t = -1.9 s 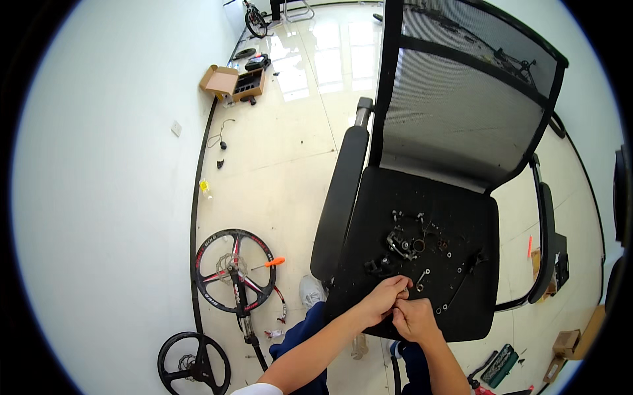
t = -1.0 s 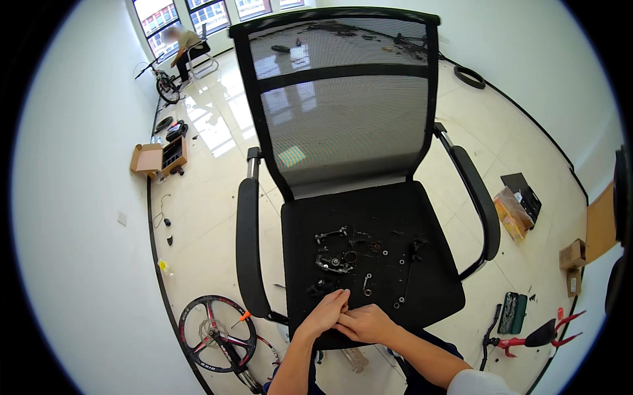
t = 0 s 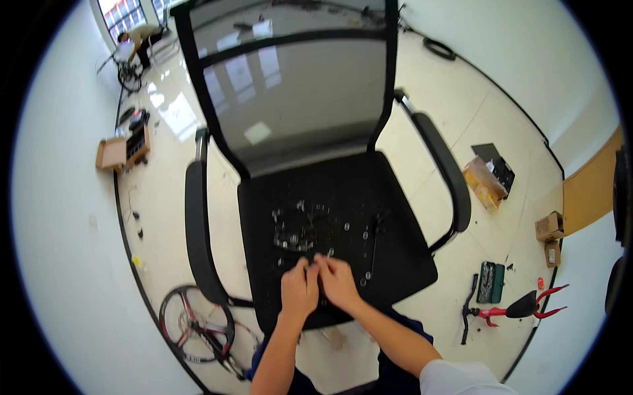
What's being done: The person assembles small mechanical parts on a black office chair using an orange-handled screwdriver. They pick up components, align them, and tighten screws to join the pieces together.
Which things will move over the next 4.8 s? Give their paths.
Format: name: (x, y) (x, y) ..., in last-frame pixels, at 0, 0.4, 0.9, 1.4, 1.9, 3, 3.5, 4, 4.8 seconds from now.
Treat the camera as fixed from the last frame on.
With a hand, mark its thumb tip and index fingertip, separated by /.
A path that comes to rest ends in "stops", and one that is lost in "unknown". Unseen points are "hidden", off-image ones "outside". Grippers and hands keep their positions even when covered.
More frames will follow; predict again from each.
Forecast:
left hand: (317, 264)/(311, 274) (323, 257)/(315, 271) (306, 248)/(325, 270) (316, 257)/(312, 271) (306, 256)/(308, 267) (302, 251)/(305, 264) (313, 261)/(310, 267) (301, 248)/(305, 261) (314, 254)/(306, 263)
right hand: (318, 257)/(315, 271) (325, 253)/(316, 271) (316, 251)/(317, 262) (321, 254)/(318, 273) (314, 262)/(311, 280) (309, 288)/(303, 274) (315, 287)/(310, 277) (314, 284)/(309, 263) (321, 259)/(312, 278)

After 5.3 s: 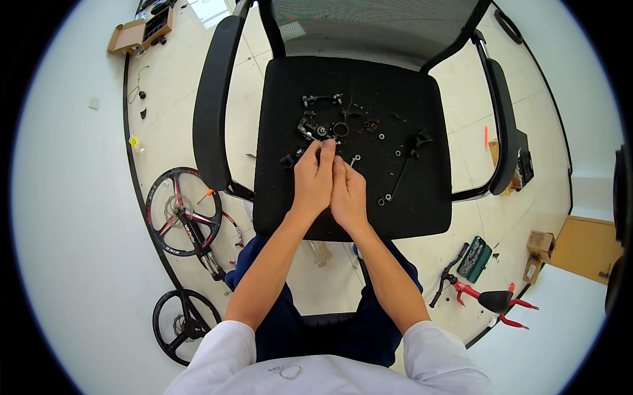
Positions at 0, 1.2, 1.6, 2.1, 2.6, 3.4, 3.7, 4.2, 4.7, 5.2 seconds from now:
left hand: (326, 142)/(327, 163) (331, 150)/(336, 171) (321, 147)/(320, 160) (307, 140)/(314, 162) (304, 138)/(318, 162) (307, 143)/(319, 162) (312, 148)/(321, 164) (316, 157)/(319, 163) (310, 148)/(315, 174) (297, 141)/(316, 170)
right hand: (339, 158)/(325, 170) (338, 165)/(336, 176) (329, 164)/(323, 175) (324, 159)/(317, 165) (327, 159)/(326, 168) (326, 164)/(326, 172) (330, 165)/(325, 173) (330, 171)/(319, 182) (326, 174)/(318, 187) (324, 165)/(317, 180)

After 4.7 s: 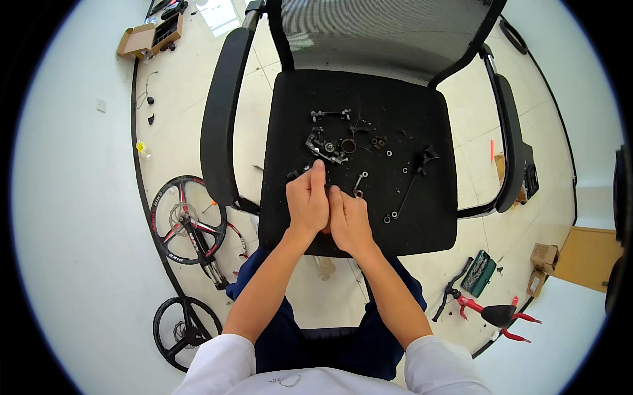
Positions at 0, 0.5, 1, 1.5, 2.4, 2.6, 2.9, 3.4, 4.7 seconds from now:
black L-shaped hex key: hidden (326, 177) (332, 179) hidden hidden (302, 226) (306, 221) (305, 202) (319, 200)
left hand: (317, 160)/(320, 186) (304, 153)/(322, 182) (314, 162)/(325, 182) (331, 151)/(333, 168) (331, 172)/(330, 195) (343, 172)/(340, 197) (340, 173)/(338, 191) (314, 151)/(314, 174) (312, 145)/(313, 173)
right hand: (332, 187)/(324, 199) (330, 177)/(323, 192) (334, 178)/(318, 190) (333, 186)/(325, 181) (300, 239)/(311, 213) (305, 229)/(320, 206) (303, 224)/(321, 201) (320, 204)/(331, 178) (348, 181)/(350, 171)

